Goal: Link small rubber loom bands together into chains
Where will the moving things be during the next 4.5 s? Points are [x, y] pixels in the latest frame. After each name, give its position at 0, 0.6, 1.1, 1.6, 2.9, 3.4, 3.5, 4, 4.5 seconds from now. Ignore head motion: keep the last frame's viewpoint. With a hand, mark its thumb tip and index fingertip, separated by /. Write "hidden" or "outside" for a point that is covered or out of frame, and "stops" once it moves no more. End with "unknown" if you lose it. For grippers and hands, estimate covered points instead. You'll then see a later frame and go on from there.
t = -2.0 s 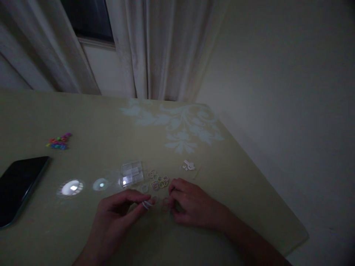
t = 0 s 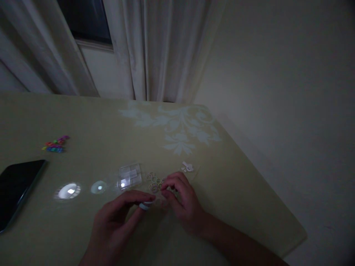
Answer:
left hand: [146, 203]/[149, 201] [144, 199]/[141, 202] [144, 198]/[147, 198] [147, 200]/[149, 201] [149, 200]/[150, 200] [149, 200]/[150, 200] [148, 201]/[150, 200] [151, 199]/[151, 201] [152, 206]/[155, 204]
right hand: [162, 193]/[160, 192] [162, 192]/[158, 186] [163, 186]/[167, 185] [168, 184]/[167, 185] [162, 184]/[162, 184] [164, 185]/[164, 187] [165, 185]/[164, 187] [166, 196]/[168, 195] [175, 212]/[174, 210]

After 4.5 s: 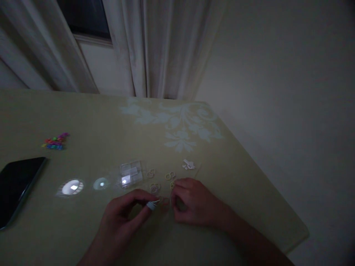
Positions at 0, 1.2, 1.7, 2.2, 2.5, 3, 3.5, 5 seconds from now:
bunch of light blue loom bands: [151, 205] [154, 209] [158, 213] [137, 188] [133, 184] [127, 180] hidden [126, 180]
left hand: [152, 204]/[155, 202] [154, 207]/[157, 206] [155, 209]/[163, 208] [135, 190]/[140, 187] [111, 189]/[127, 178] [109, 191]/[125, 180] [110, 193]/[129, 177] [135, 198]/[148, 193]
right hand: [175, 209]/[175, 208] [179, 205]/[176, 206] [169, 209]/[170, 207] [163, 197]/[165, 197] [172, 180]/[173, 182] [173, 181]/[173, 181] [175, 190]/[173, 190] [163, 210]/[164, 208]

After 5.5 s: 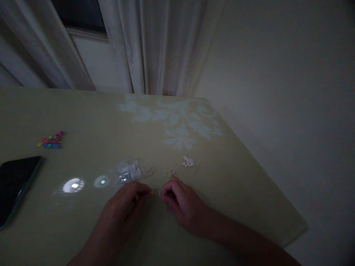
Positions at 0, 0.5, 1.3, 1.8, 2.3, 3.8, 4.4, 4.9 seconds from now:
bunch of pale pink loom bands: hidden [155, 205] [157, 208] [158, 213] [157, 210] [149, 193] [135, 185] [139, 190]
left hand: [145, 196]/[149, 197] [153, 206]/[158, 201] [151, 208]/[156, 212] [156, 210]/[158, 210] [152, 211]/[157, 209] [145, 193]/[150, 188] [135, 184]/[136, 180] [138, 188]/[139, 185]
right hand: [164, 198]/[163, 200] [161, 206]/[163, 208] [162, 206]/[164, 208] [161, 211]/[163, 214] [161, 204]/[162, 204] [159, 176]/[158, 175] [153, 173]/[154, 171] [150, 175]/[151, 175]

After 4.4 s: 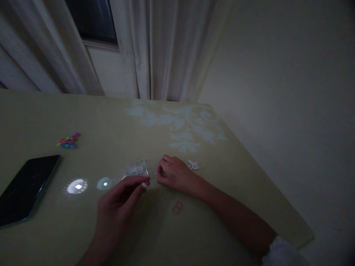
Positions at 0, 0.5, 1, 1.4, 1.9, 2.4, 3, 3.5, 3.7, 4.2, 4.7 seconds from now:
bunch of pale pink loom bands: [145, 185] [148, 189] [151, 186] [151, 187] [153, 189] [151, 190] [154, 194] [154, 194] [154, 193] [140, 178] [141, 176]
left hand: [145, 184]/[146, 180] [147, 187]/[148, 185] [150, 189]/[152, 184] [150, 188]/[151, 186] [152, 190]/[154, 183] [150, 190]/[154, 186] [151, 192]/[156, 191] [152, 194]/[157, 190] [153, 194]/[157, 190] [138, 181]/[142, 177] [135, 183]/[149, 169]
right hand: [159, 175]/[160, 173] [157, 176]/[158, 177] [159, 185]/[152, 186] [162, 170]/[163, 171] [157, 187]/[158, 185] [173, 167]/[173, 168] [179, 170]/[180, 170] [160, 193]/[161, 188] [159, 193]/[161, 189] [164, 185]/[165, 184] [168, 183]/[168, 185]

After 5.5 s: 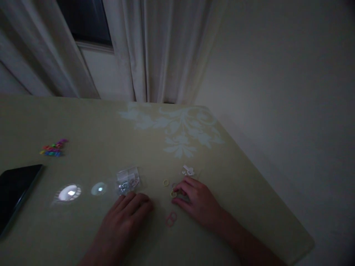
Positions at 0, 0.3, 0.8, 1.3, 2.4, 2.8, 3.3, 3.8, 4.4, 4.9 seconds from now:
bunch of yellow loom bands: [174, 193] [174, 192] [164, 216] [165, 220] [158, 219] [156, 216] [160, 216] [157, 217] [160, 220] [155, 213]
left hand: [139, 211]/[154, 206] [136, 212]/[151, 210] [149, 223]/[160, 213] [150, 227]/[162, 219] [150, 219]/[158, 215] [148, 218]/[162, 207] [149, 220]/[162, 211] [149, 220]/[157, 212] [152, 222]/[161, 216] [150, 215]/[153, 211]
right hand: [173, 200]/[174, 192] [173, 197]/[174, 196] [163, 220]/[162, 217] [162, 226]/[162, 220] [176, 198]/[175, 198] [172, 210]/[172, 210] [167, 216]/[168, 214] [174, 198]/[174, 194] [165, 219]/[166, 218] [166, 190]/[165, 185]

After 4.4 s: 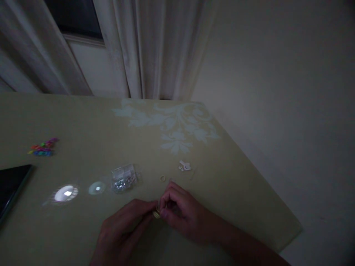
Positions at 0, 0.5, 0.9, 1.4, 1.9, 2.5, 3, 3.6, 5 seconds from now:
bunch of yellow loom bands: [156, 214] [151, 207] [151, 208] [125, 179] [121, 177] [117, 174] stops
purple loom band: hidden hidden hidden hidden hidden hidden [162, 195] [155, 204] [146, 206]
left hand: [149, 217]/[158, 211] [146, 210]/[150, 206] [146, 208]/[151, 204] [122, 186]/[125, 180] [110, 186]/[122, 169] [126, 204]/[129, 213] [145, 210]/[153, 207] [141, 208]/[149, 205] [147, 206]/[150, 203]
right hand: [161, 213]/[162, 212] [163, 186]/[162, 181] [160, 191]/[160, 194] [159, 199]/[161, 201] [172, 184]/[172, 187] [173, 186]/[170, 187] [166, 196]/[166, 201] [155, 212]/[154, 208] [167, 226]/[167, 221]

